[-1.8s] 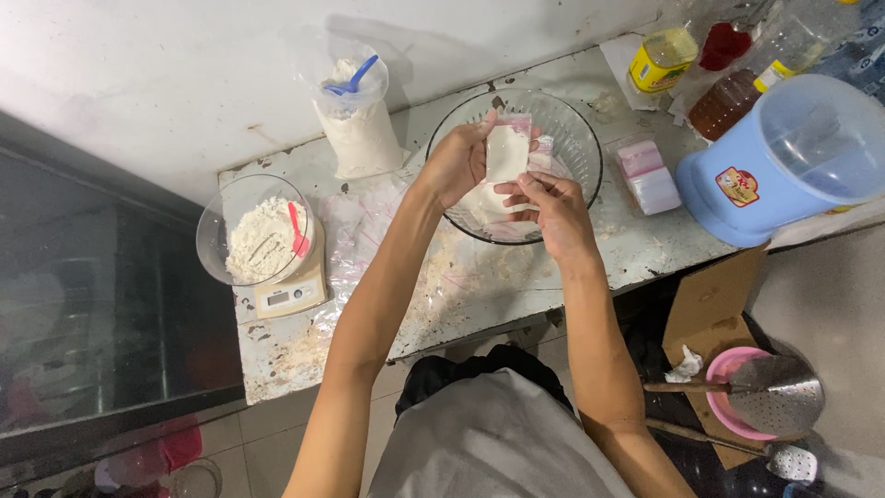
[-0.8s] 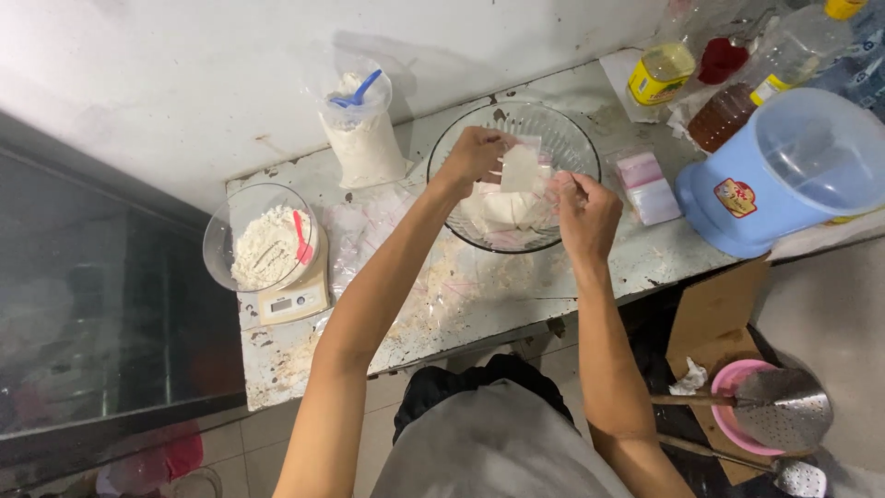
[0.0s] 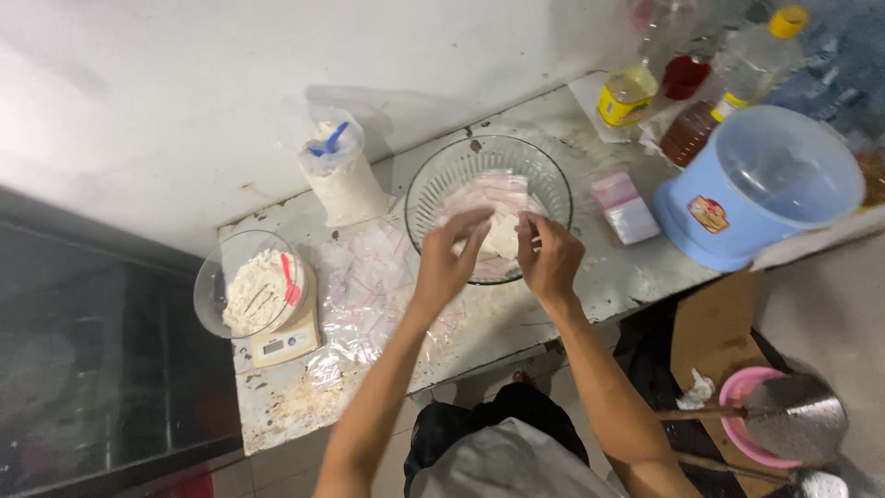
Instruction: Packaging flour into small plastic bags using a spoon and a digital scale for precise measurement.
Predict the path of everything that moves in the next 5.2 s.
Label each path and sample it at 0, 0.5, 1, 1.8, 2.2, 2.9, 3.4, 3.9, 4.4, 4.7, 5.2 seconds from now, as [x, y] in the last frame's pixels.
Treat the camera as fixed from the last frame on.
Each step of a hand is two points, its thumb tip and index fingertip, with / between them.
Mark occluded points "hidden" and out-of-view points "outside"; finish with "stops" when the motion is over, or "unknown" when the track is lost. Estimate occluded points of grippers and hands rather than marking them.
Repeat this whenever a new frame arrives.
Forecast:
small clear zip bag: hidden hidden hidden [325, 329] [354, 293] [326, 303] [304, 308] [305, 301] [302, 293] [296, 309] [223, 361]
left hand: [492, 224]/[494, 206] [332, 371]/[340, 357] [303, 389]/[306, 372] [299, 341]/[286, 323] [344, 290]/[348, 285] [316, 296]/[318, 291] [295, 303]/[293, 296] [297, 303]/[294, 308] [325, 290]/[286, 268] [312, 307]/[280, 294] [241, 352]/[201, 348]
right hand: [521, 220]/[521, 218] [518, 226]/[511, 223] [357, 323]/[352, 316] [335, 316]/[327, 317] [357, 289]/[351, 281] [331, 298]/[330, 295] [298, 297]/[302, 291] [308, 286]/[306, 282] [312, 284]/[312, 277] [308, 305]/[293, 303] [236, 305]/[223, 307]

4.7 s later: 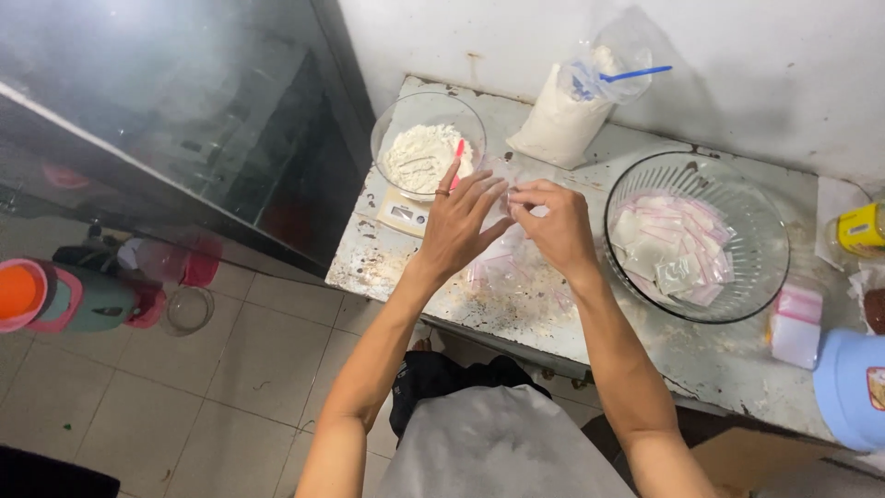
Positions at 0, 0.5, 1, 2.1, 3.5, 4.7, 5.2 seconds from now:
small clear zip bag: [503, 205] [416, 203] [383, 207] [379, 201] [339, 183] [429, 143] [368, 137]
small red plastic spoon: [458, 160] [458, 160] [456, 170] [451, 174] [412, 159] [449, 131] [461, 159]
left hand: [513, 213]/[509, 183] [433, 206]/[412, 179] [404, 210]/[382, 183] [401, 203]/[380, 180] [358, 186]/[334, 163] [450, 146]/[430, 117] [389, 137]/[364, 116]
right hand: [516, 209]/[505, 198] [461, 163]/[449, 156] [465, 143]/[466, 141] [466, 145]/[466, 143] [421, 155]/[420, 155] [460, 128]/[452, 127] [466, 152]/[463, 153]

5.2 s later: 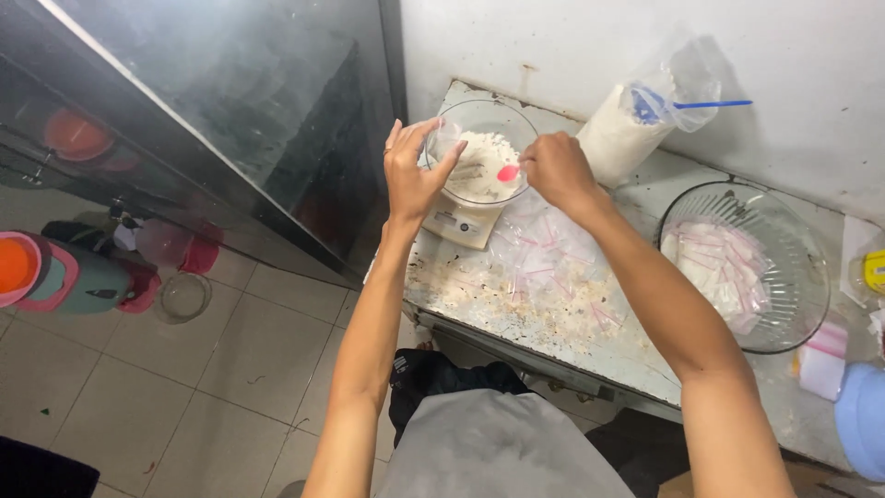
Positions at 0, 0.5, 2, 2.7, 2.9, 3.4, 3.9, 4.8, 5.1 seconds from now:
small clear zip bag: [444, 142] [433, 146] [483, 167] [604, 200] [642, 214] [703, 257] [751, 282] [734, 288] [722, 273]
small red plastic spoon: [514, 170] [477, 177] [523, 179] stops
left hand: [466, 145]/[443, 122] [454, 148]/[432, 123] [502, 169]/[482, 142] [599, 189]/[599, 178] [636, 197]/[637, 192] [706, 240]/[707, 232] [737, 260]/[743, 263] [759, 300]/[754, 288] [762, 291]/[757, 286]
right hand: [526, 164]/[522, 165] [484, 173]/[479, 170] [535, 173]/[534, 158] [633, 195]/[628, 193] [672, 211]/[665, 208] [720, 247]/[718, 247] [781, 272]/[773, 271] [774, 306]/[761, 296] [733, 289]/[721, 278]

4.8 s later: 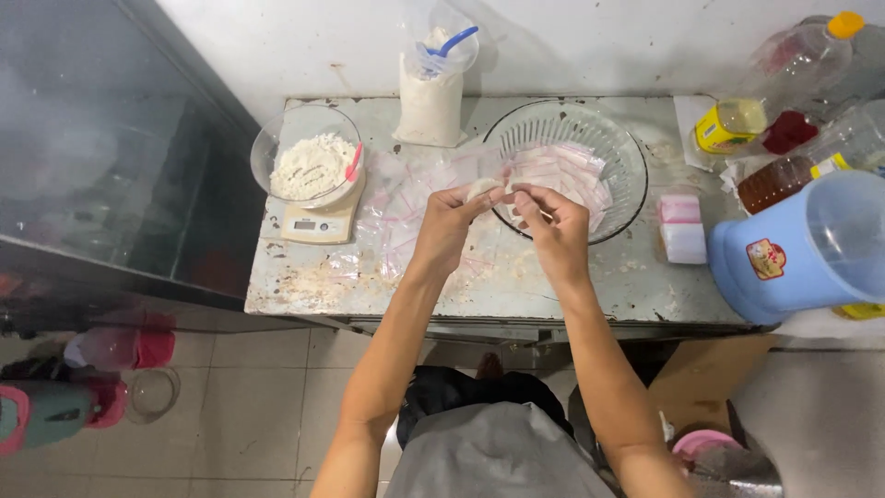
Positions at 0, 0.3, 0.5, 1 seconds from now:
small clear zip bag: [487, 191] [472, 181] [461, 172] [471, 154]
left hand: [506, 193]/[507, 185] [494, 184]/[497, 181] [485, 181]/[490, 175] [488, 159]/[491, 163]
right hand: [517, 194]/[514, 189] [490, 192]/[487, 187] [480, 184]/[474, 184] [487, 171]/[484, 169]

